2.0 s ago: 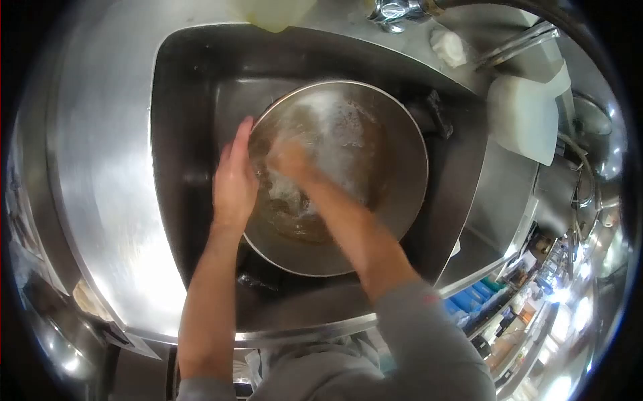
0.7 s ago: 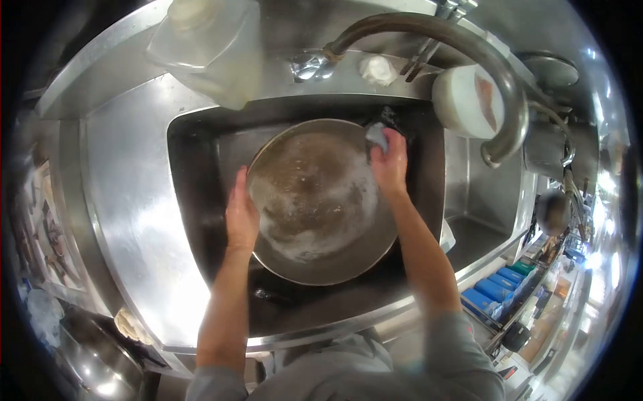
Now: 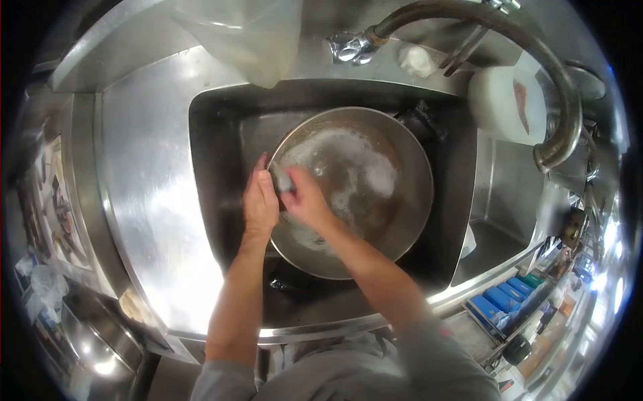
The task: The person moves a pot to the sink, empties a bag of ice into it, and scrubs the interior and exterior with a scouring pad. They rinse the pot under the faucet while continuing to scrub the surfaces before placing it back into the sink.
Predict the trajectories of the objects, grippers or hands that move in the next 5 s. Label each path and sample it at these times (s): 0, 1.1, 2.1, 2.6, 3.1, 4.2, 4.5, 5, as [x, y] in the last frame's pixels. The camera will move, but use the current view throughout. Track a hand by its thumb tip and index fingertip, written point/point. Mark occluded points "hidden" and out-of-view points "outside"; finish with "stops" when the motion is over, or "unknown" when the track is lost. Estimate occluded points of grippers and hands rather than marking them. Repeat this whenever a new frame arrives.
blue-green scouring sponge: [282, 180] [297, 231] [366, 155] [353, 199] hidden [283, 207] [378, 236] [365, 230]
left hand: [266, 173]/[263, 158] [271, 167]/[265, 154] [269, 168]/[264, 155] [271, 168]/[266, 153] [272, 167]/[267, 151] stops
right hand: [286, 191]/[283, 174] [306, 237]/[297, 226] [376, 163]/[370, 151] [351, 200]/[354, 191] [291, 164]/[294, 155] [273, 210]/[275, 194] [388, 243]/[379, 235] [370, 231]/[367, 225]

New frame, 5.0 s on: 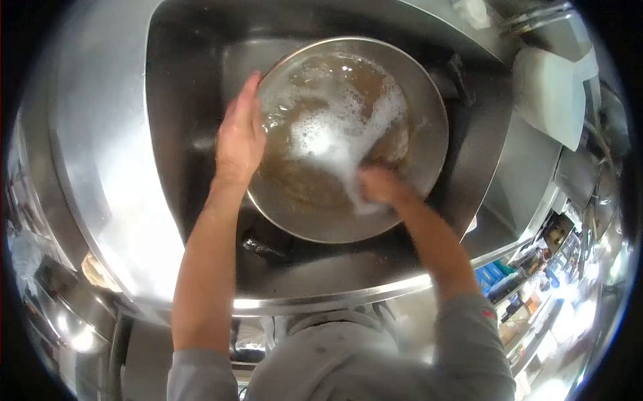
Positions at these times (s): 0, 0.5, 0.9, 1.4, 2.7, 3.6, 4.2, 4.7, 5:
large steel pot: [347, 139] [350, 139] [351, 151] [368, 164] [391, 233] [326, 211] [326, 192] [327, 198] [333, 221]
blue-green scouring sponge: [359, 187] [341, 193] [328, 197] [429, 257] [449, 280] [389, 174] [336, 346] [266, 362] [355, 341]
left hand: [257, 104]/[255, 74] [257, 102]/[255, 73] [263, 106]/[262, 74] [436, 115]/[440, 96] [329, 355]/[309, 341] [236, 321]/[237, 325] [239, 323]/[243, 326] [239, 321]/[240, 321] [254, 345]/[237, 335]
right hand: [365, 190]/[361, 182] [328, 88]/[324, 79] [334, 207]/[333, 193] [413, 262]/[422, 241] [436, 277]/[449, 266] [383, 195]/[413, 160] [331, 319]/[327, 317] [283, 329]/[276, 332] [360, 321]/[356, 327]

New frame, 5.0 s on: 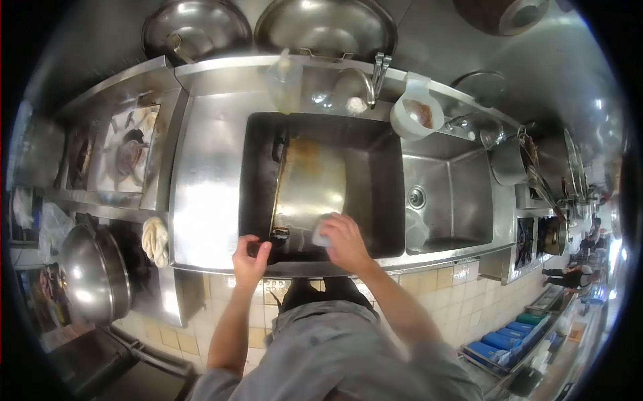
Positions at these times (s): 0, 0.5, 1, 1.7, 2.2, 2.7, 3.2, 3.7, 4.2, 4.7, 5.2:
blue-green scouring sponge: [321, 234] [378, 228] [412, 241] [426, 118] [422, 115] stops
steel mesh scourer: hidden hidden hidden hidden hidden hidden hidden hidden hidden [545, 272] [402, 251]
left hand: [266, 242]/[257, 240] [280, 256]/[267, 235] [407, 264]/[407, 233] [418, 127]/[422, 103] [445, 140]/[438, 126] [598, 121]/[604, 108] [611, 193]/[611, 164] [610, 224]/[609, 194] [624, 228]/[624, 203] [567, 273]/[577, 252] [400, 266]/[392, 252]
right hand: [330, 245]/[323, 232] [373, 237]/[375, 226] [424, 244]/[409, 230] [462, 284]/[455, 277] [445, 309]/[438, 307] [433, 308]/[428, 305] [430, 315]/[423, 311] [426, 318]/[420, 315] [429, 321]/[423, 316] [459, 301]/[457, 291] [385, 275]/[393, 243]

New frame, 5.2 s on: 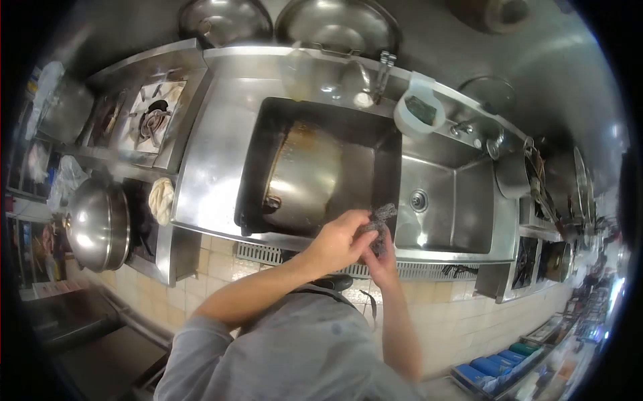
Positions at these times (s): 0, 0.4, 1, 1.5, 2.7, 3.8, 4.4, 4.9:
large steel pot: [302, 177] [302, 177] [312, 166] [308, 162] [294, 173] [312, 179] [310, 165] [308, 169]
steel mesh scourer: [379, 226] [319, 172] [407, 102] [408, 102] [308, 159] [312, 121] [320, 119] [296, 123]
left hand: [373, 237]/[366, 222] [311, 182]/[305, 177] [283, 160]/[279, 167] [278, 154]/[277, 168] [273, 164]/[271, 172] [275, 161]/[274, 173] stops
right hand: [360, 248]/[374, 221] [305, 205]/[329, 166] [397, 122]/[408, 104] [406, 110]/[409, 106] [314, 171]/[309, 147] [305, 130]/[307, 122] [316, 121]/[316, 119] [299, 127]/[300, 119]

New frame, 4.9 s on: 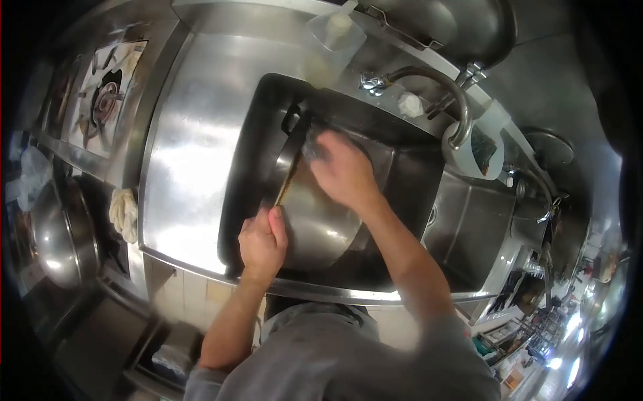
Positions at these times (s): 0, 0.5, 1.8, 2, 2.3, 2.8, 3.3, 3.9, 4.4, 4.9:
large steel pot: [320, 204] [316, 199] [315, 203] [320, 196] [315, 200] [320, 196] [314, 192] [308, 192] [303, 202] [308, 194]
steel mesh scourer: [315, 146] [326, 160] [308, 131] [325, 151] [297, 146] [364, 166] [332, 127] [321, 128] [287, 149] [298, 153]
left hand: [278, 208]/[275, 222] [275, 208]/[272, 222] [272, 211]/[273, 221] [273, 208]/[274, 222] [268, 208]/[269, 219] [271, 208]/[274, 218] [265, 207]/[268, 218] [257, 204]/[261, 215] stops
right hand: [320, 157]/[322, 140] [326, 164]/[325, 151] [303, 142]/[305, 127] [328, 155]/[330, 141] [302, 151]/[305, 136] [360, 173]/[365, 158] [331, 137]/[333, 128] [315, 135]/[313, 126] [293, 160]/[294, 141] [300, 156]/[301, 145]

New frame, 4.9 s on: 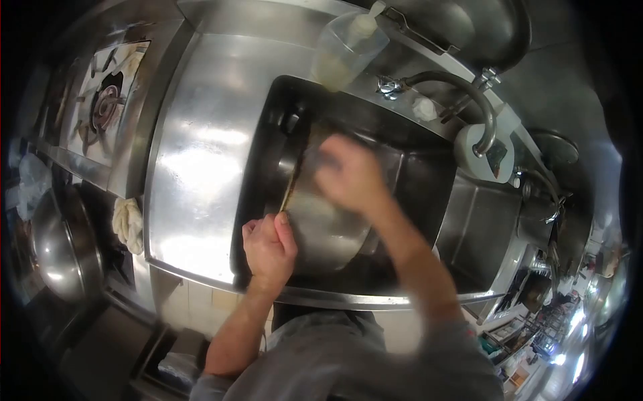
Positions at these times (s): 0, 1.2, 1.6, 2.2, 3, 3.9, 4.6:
steel mesh scourer: [320, 160] [301, 163] [370, 162] [289, 143] [384, 167] hidden [405, 197]
left hand: [280, 214]/[282, 229] [278, 215]/[280, 225] [274, 215]/[278, 224] [269, 210]/[271, 222] [268, 211]/[271, 223] [270, 212]/[276, 227] [269, 214]/[270, 223]
right hand: [321, 164]/[321, 151] [307, 167]/[315, 155] [347, 177]/[354, 163] [297, 154]/[305, 140] [378, 174]/[385, 160] [486, 137]/[483, 127] [393, 206]/[410, 184]

